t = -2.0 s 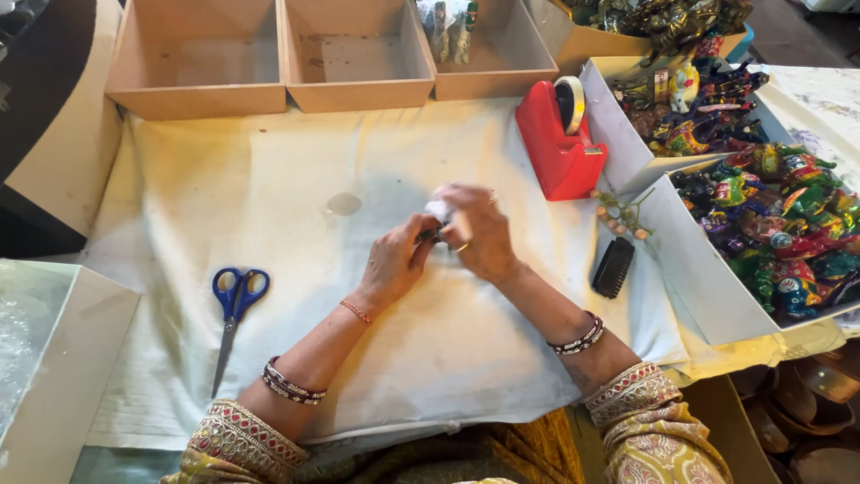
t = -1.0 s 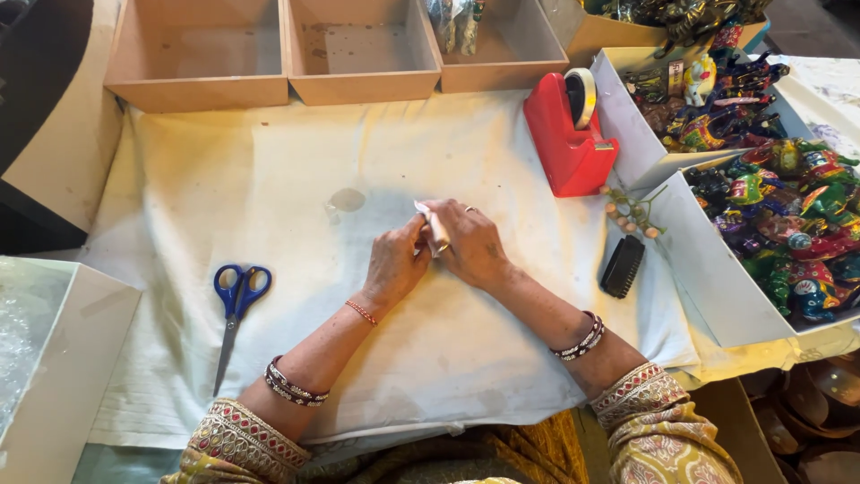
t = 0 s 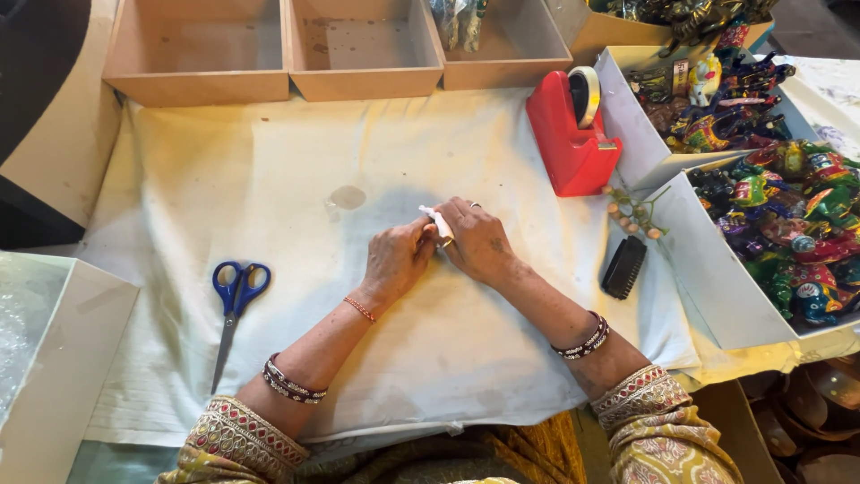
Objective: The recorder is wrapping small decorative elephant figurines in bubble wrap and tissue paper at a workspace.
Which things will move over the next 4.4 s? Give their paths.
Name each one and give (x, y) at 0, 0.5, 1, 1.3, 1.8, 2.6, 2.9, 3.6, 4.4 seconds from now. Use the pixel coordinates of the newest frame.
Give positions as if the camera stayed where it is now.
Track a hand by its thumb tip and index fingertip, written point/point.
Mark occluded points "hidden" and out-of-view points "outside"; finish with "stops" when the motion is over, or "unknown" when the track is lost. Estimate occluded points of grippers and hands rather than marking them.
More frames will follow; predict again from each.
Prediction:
small green painted elephant figurine: (465, 235) (460, 232) (443, 229) (453, 229) (439, 224) (446, 242) (464, 240) (431, 227) (433, 232)
white wiping cloth: (437, 221) (473, 211) (444, 218) (458, 206) (441, 213) (442, 215) (462, 215) (441, 204) (439, 207)
left hand: (434, 235)/(433, 230) (444, 240)/(444, 230) (441, 238)/(439, 225) (446, 236)/(437, 231) (439, 235)/(437, 222) (449, 238)/(448, 228) (452, 248)/(453, 230) (437, 225)/(430, 218) (438, 228)/(437, 223)
right hand: (439, 233)/(433, 210) (477, 179)/(465, 205) (448, 207)/(443, 210) (467, 187)/(463, 201) (442, 209)/(442, 212) (450, 210)/(449, 210) (465, 190)/(454, 215) (447, 217)/(453, 207) (448, 222)/(451, 209)

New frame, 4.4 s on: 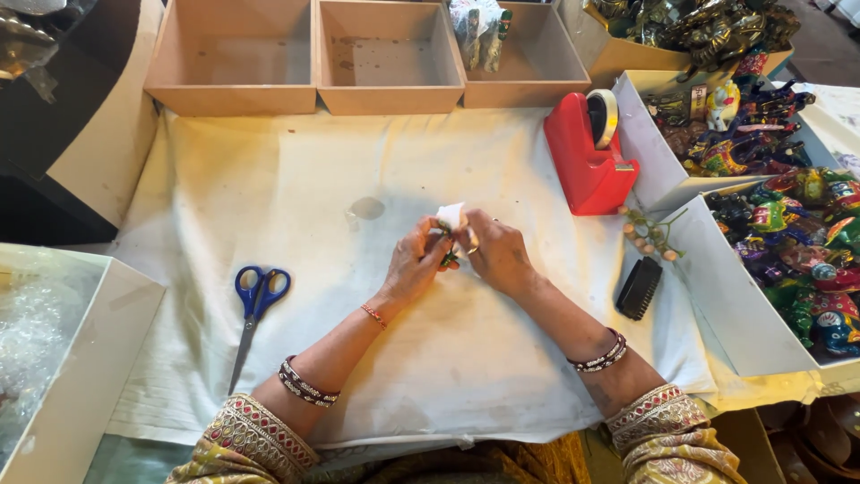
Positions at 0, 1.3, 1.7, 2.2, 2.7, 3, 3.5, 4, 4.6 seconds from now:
small green painted elephant figurine: (446, 242) (455, 222) (450, 220) (465, 250) (462, 236) (443, 255) (466, 256) (443, 245) (476, 248)
white wiping cloth: (453, 218) (480, 204) (504, 193) (464, 213) (498, 198) (444, 233) (477, 222) (461, 216) (498, 201)
left hand: (451, 239)/(450, 234) (449, 233)/(437, 207) (446, 233)/(439, 210) (467, 263)/(466, 241) (458, 248)/(453, 222) (451, 262)/(452, 253) (470, 265)/(471, 238) (443, 229)/(448, 212) (474, 262)/(474, 236)
right hand: (461, 233)/(464, 220) (469, 223)/(471, 200) (494, 204)/(504, 189) (470, 213)/(470, 220) (497, 194)/(490, 199) (456, 246)/(461, 221) (481, 214)/(485, 231) (459, 230)/(464, 203) (501, 189)/(490, 198)

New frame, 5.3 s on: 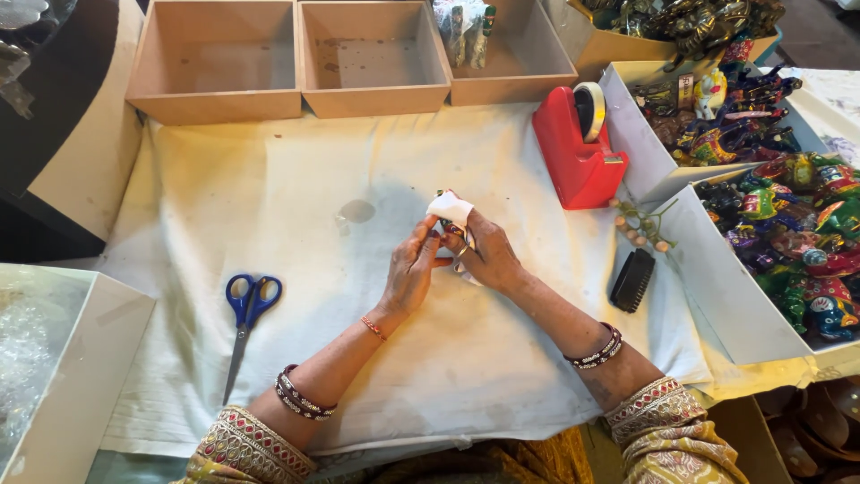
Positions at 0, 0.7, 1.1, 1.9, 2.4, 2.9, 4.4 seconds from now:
small green painted elephant figurine: (446, 227) (451, 232) (447, 229) (438, 223) (430, 219) (433, 234) (456, 236)
white wiping cloth: (451, 212) (481, 203) (430, 233) (500, 202) (476, 223) (452, 238) (480, 208)
left hand: (434, 233)/(439, 212) (432, 234)/(432, 219) (449, 247)/(423, 207) (429, 229)/(424, 215) (422, 226)/(418, 214) (437, 243)/(438, 226) (444, 240)/(438, 234)
right hand: (444, 235)/(447, 200) (483, 214)/(476, 201) (440, 243)/(433, 218) (519, 204)/(516, 161) (481, 237)/(468, 219) (447, 231)/(450, 220) (487, 198)/(483, 202)

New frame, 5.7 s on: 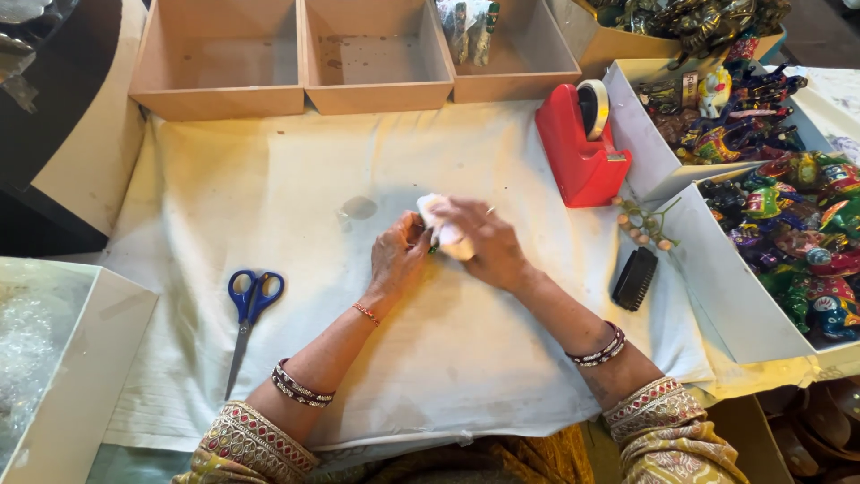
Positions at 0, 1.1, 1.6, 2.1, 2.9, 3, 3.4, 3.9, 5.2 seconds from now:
small green painted elephant figurine: (431, 239) (431, 225) (452, 231) (435, 222) (434, 219) (434, 218) (425, 233) (442, 225) (450, 238)
white wiping cloth: (445, 225) (452, 230) (469, 217) (462, 217) (473, 209) (482, 199) (456, 227) (474, 207) (467, 213)
left hand: (432, 230)/(425, 229) (432, 225)/(427, 225) (443, 234)/(435, 230) (436, 225)/(433, 212) (439, 227)/(425, 207) (437, 227)/(422, 207) (442, 240)/(432, 215) (443, 237)/(434, 206) (452, 249)/(449, 225)
right hand: (453, 243)/(438, 209) (453, 245)/(442, 204) (472, 219)/(467, 206) (461, 231)/(458, 200) (472, 212)/(466, 202) (480, 205)/(477, 189) (456, 230)/(448, 208) (474, 203)/(466, 199) (476, 228)/(463, 205)

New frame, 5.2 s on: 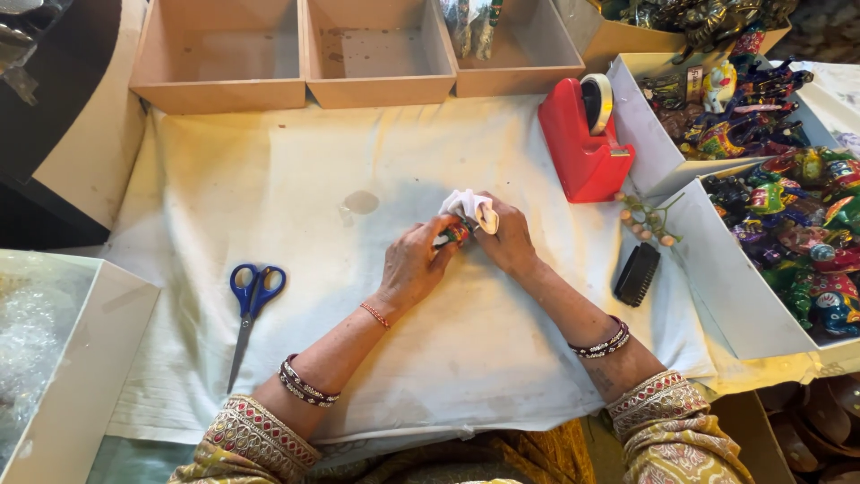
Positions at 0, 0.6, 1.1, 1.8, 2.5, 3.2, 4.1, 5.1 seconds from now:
small green painted elephant figurine: (453, 235) (422, 209) (438, 212) (435, 223) (441, 220) (428, 235) (440, 219) (453, 216)
white wiping cloth: (470, 210) (451, 221) (478, 203) (465, 224) (472, 216) (453, 230) (552, 196) (552, 196)
left hand: (455, 246)/(452, 222) (425, 214)/(420, 200) (429, 217)/(427, 200) (441, 235)/(437, 213) (445, 234)/(439, 214) (440, 243)/(434, 223) (444, 235)/(435, 209) (445, 262)/(400, 214)
right hand: (480, 225)/(467, 202) (455, 249)/(438, 220) (475, 219)/(471, 192) (473, 237)/(463, 202) (470, 231)/(462, 195) (450, 245)/(447, 212) (474, 208)/(485, 174) (488, 206)/(483, 199)

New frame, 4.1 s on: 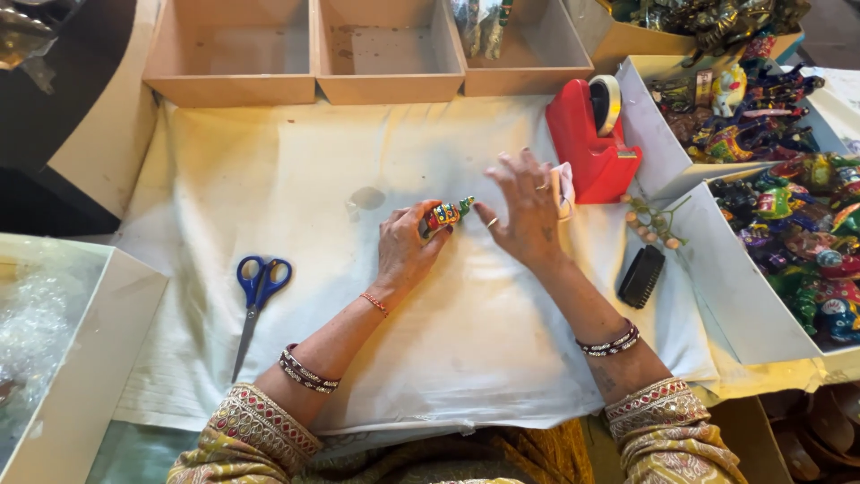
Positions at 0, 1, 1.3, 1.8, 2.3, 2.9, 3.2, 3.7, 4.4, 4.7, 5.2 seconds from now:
piece of clear bubble wrap: hidden hidden hidden hidden hidden (304, 295) (411, 185) (438, 214) (443, 229) (447, 248) (444, 259)
left hand: (448, 231)/(439, 204) (448, 257)/(405, 209) (375, 350)/(361, 311) (147, 456)/(149, 453) (262, 450)/(258, 440) (292, 334)/(292, 288) (409, 201)/(412, 188) (433, 211)/(435, 201) (440, 214)/(437, 213) (428, 206)/(433, 198) (428, 204)/(426, 203)
right hand: (478, 204)/(490, 170) (492, 203)/(488, 195) (489, 207)/(488, 199) (481, 206)/(483, 194) (479, 207)/(479, 195) (485, 213)/(485, 200) (491, 220)/(489, 207) (485, 207)/(496, 189) (462, 233)/(463, 234) (465, 226)/(465, 229) (459, 233)/(463, 237)

